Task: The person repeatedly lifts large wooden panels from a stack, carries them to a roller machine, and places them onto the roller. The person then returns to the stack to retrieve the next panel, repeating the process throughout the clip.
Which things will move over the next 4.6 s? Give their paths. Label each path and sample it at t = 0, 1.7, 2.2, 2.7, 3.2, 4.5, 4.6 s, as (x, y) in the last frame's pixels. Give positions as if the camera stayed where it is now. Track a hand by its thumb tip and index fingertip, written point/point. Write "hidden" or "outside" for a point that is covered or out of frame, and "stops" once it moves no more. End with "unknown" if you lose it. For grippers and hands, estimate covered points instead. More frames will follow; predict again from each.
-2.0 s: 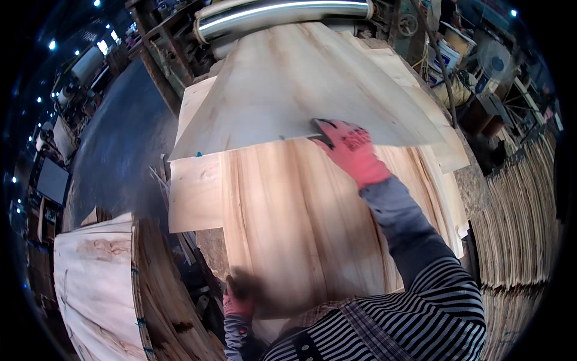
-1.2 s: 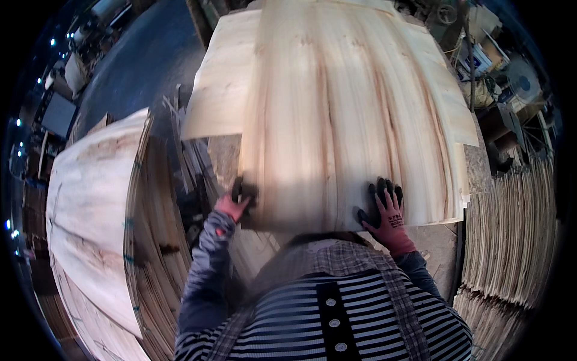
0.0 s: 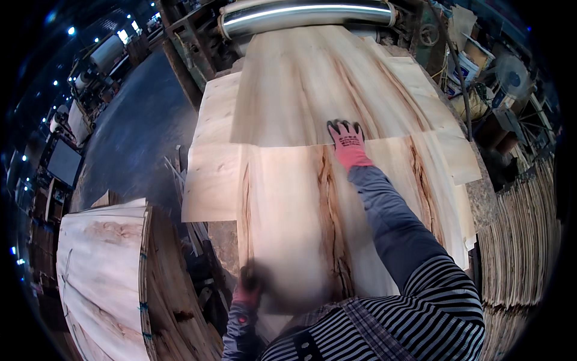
veneer sheet with brown streaks: (329, 217) (328, 151) (345, 159) (330, 89) (328, 88) hidden hidden
veneer sheet with brown streaks: hidden (340, 299) (340, 299) (340, 299) (343, 229) (330, 104) (325, 95)
left hand: (260, 284)/(243, 268) (248, 255)/(253, 240) (239, 259)/(239, 251) (239, 274)/(217, 259) (245, 295)/(232, 278) (225, 180)/(230, 163) (221, 172)/(228, 155)
right hand: (329, 143)/(332, 123) (383, 274)/(391, 245) (408, 269)/(403, 250) (368, 157)/(364, 141) (353, 240)/(355, 206) (362, 197)/(357, 193) (355, 183)/(346, 182)

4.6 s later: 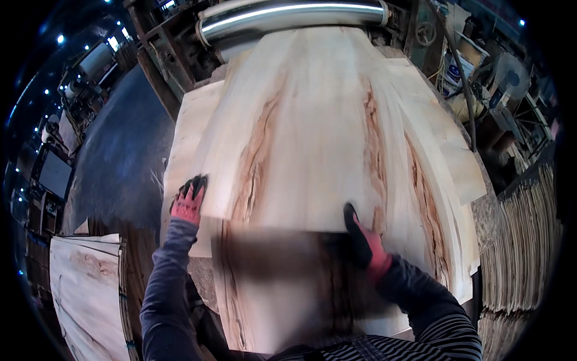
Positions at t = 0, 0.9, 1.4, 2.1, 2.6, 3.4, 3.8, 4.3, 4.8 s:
veneer sheet with brown streaks: (307, 117) (281, 46) hidden hidden hidden hidden hidden hidden hidden
veneer sheet with brown streaks: (316, 271) (316, 271) outside (323, 246) (290, 105) hidden hidden hidden hidden
pale veneer sheet with one brown streak: hidden hidden hidden (324, 317) (324, 317) (282, 295) (268, 242) (301, 98) (260, 82)
pale veneer sheet with knots: hidden hidden hidden hidden hidden hidden (307, 317) (307, 317) (313, 234)
left hand: (195, 203)/(201, 184) (241, 309)/(220, 285) (216, 331)/(216, 314) (205, 265)/(201, 245) (244, 332)/(221, 314) (230, 336)/(225, 316) (237, 335)/(218, 321) (261, 336)/(238, 317) (246, 331)/(248, 319)
right hand: (347, 218)/(338, 214) (385, 207)/(379, 189) (367, 347)/(381, 318) (389, 270)/(393, 248) (343, 144)/(345, 121) (372, 335)/(370, 319) (403, 289)/(413, 256) (343, 164)/(344, 142) (347, 316)/(350, 284)

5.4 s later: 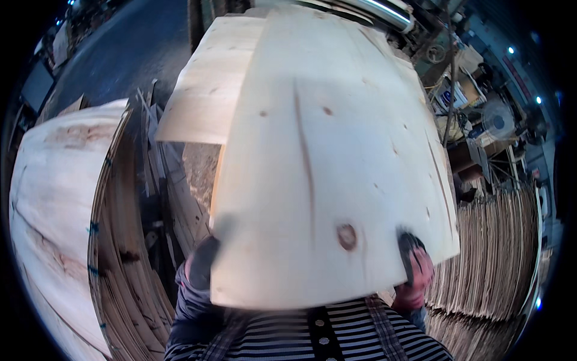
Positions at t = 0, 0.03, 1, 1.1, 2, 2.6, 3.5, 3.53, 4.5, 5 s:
pale veneer sheet with knots: (334, 131) (332, 127) (330, 25) (330, 25) hidden hidden hidden hidden hidden hidden
pale veneer sheet with knots: hidden hidden (329, 131) (327, 124) (333, 86) (335, 34) hidden hidden hidden hidden
veneer bundle with dark brown streaks: (59, 199) (59, 199) (59, 199) (59, 199) (59, 199) (59, 199) (59, 199) (59, 199) (59, 199) (54, 211)
left hand: (231, 253)/(235, 225) (231, 243)/(232, 219) (224, 232)/(213, 208) (230, 232)/(221, 205) (244, 225)/(223, 202) (244, 217)/(221, 196) (236, 198)/(225, 176) (236, 198)/(225, 176) (202, 230)/(196, 213) (95, 278)/(92, 263)
right hand: (396, 268)/(408, 251) (395, 259)/(406, 241) (328, 163)/(335, 135) (336, 207)/(343, 176) (369, 188)/(369, 162) (332, 96)/(341, 78) (328, 255)/(344, 232) (328, 256)/(343, 232) (334, 240)/(348, 215) (324, 231)/(329, 205)

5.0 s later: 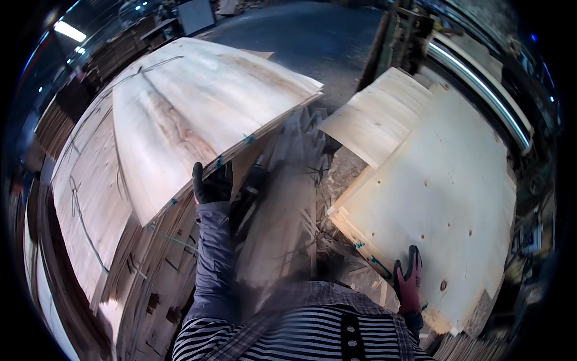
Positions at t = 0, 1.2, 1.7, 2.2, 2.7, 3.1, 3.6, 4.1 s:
veneer bundle with dark brown streaks: (194, 104) (173, 109) (161, 108) (144, 105) (170, 111) (180, 119) (174, 224) (198, 244)
left hand: (197, 170)/(205, 160) (140, 199)/(119, 201) (137, 201)/(135, 198) (103, 174)/(118, 171) (143, 177)/(151, 179) (142, 197)/(147, 199) (145, 315)/(154, 310) (181, 342)/(177, 334)
right hand: (400, 268)/(415, 251) (248, 190)/(234, 147) (218, 192)/(213, 159) (187, 129)/(195, 96) (276, 79)/(283, 64) (324, 86)/(326, 82) (346, 195)/(342, 196) (374, 239)/(369, 222)

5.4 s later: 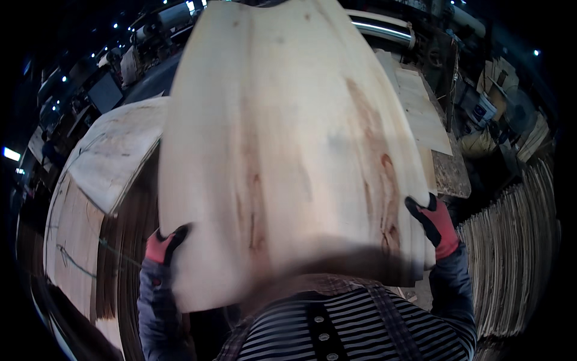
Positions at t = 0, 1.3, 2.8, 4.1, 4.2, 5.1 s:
veneer bundle with dark brown streaks: (288, 140) (352, 101) (352, 101) (352, 101) (352, 101) hidden
mottled veneer bundle: (117, 149) (108, 147) (142, 201) (158, 196) (160, 190) (318, 137)
green tying twine: hidden (75, 146) (69, 167) (69, 154) (70, 150) (290, 47)
left hand: (179, 232)/(180, 226) (110, 211)/(109, 219) (143, 325)/(139, 324) (123, 281)/(127, 285) (123, 278)/(127, 281) (204, 203)/(197, 194)
right hand: (416, 203)/(416, 194) (194, 122)/(194, 105) (237, 140)/(242, 155) (248, 181)/(252, 165) (255, 186)/(256, 169) (408, 210)/(412, 207)

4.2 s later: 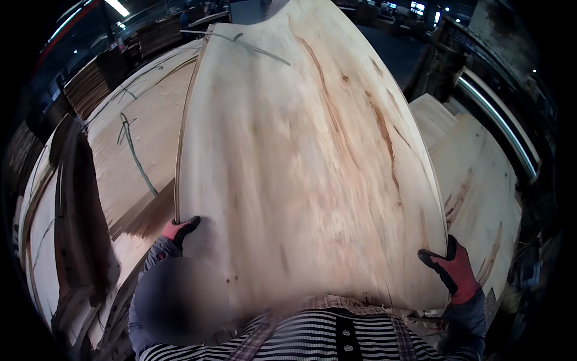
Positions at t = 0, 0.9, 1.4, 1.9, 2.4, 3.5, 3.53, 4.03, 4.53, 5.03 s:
mottled veneer bundle: (302, 158) (429, 207) (423, 216) (449, 200) (443, 209) (461, 241) stops
green tying twine: (242, 42) (485, 131) (474, 128) (480, 122) hidden (470, 118) (470, 118) (470, 118) (463, 114) (447, 87)
left hand: (196, 220)/(196, 223) (324, 194)/(321, 179) (316, 180)/(307, 178) (369, 175)/(363, 169) (366, 178)/(361, 175) (372, 123)/(374, 125) (375, 122)/(376, 124) (440, 114)/(443, 109) (449, 120)/(456, 116) (417, 77)/(414, 75)
right hand: (431, 258)/(435, 239) (456, 320)/(457, 318) (433, 334)/(432, 334) (487, 292)/(488, 295) (451, 205)/(461, 191) (457, 247)/(470, 244) (457, 247)/(470, 245) (448, 182)/(463, 181) (449, 170)/(462, 177) (445, 179)/(460, 180)

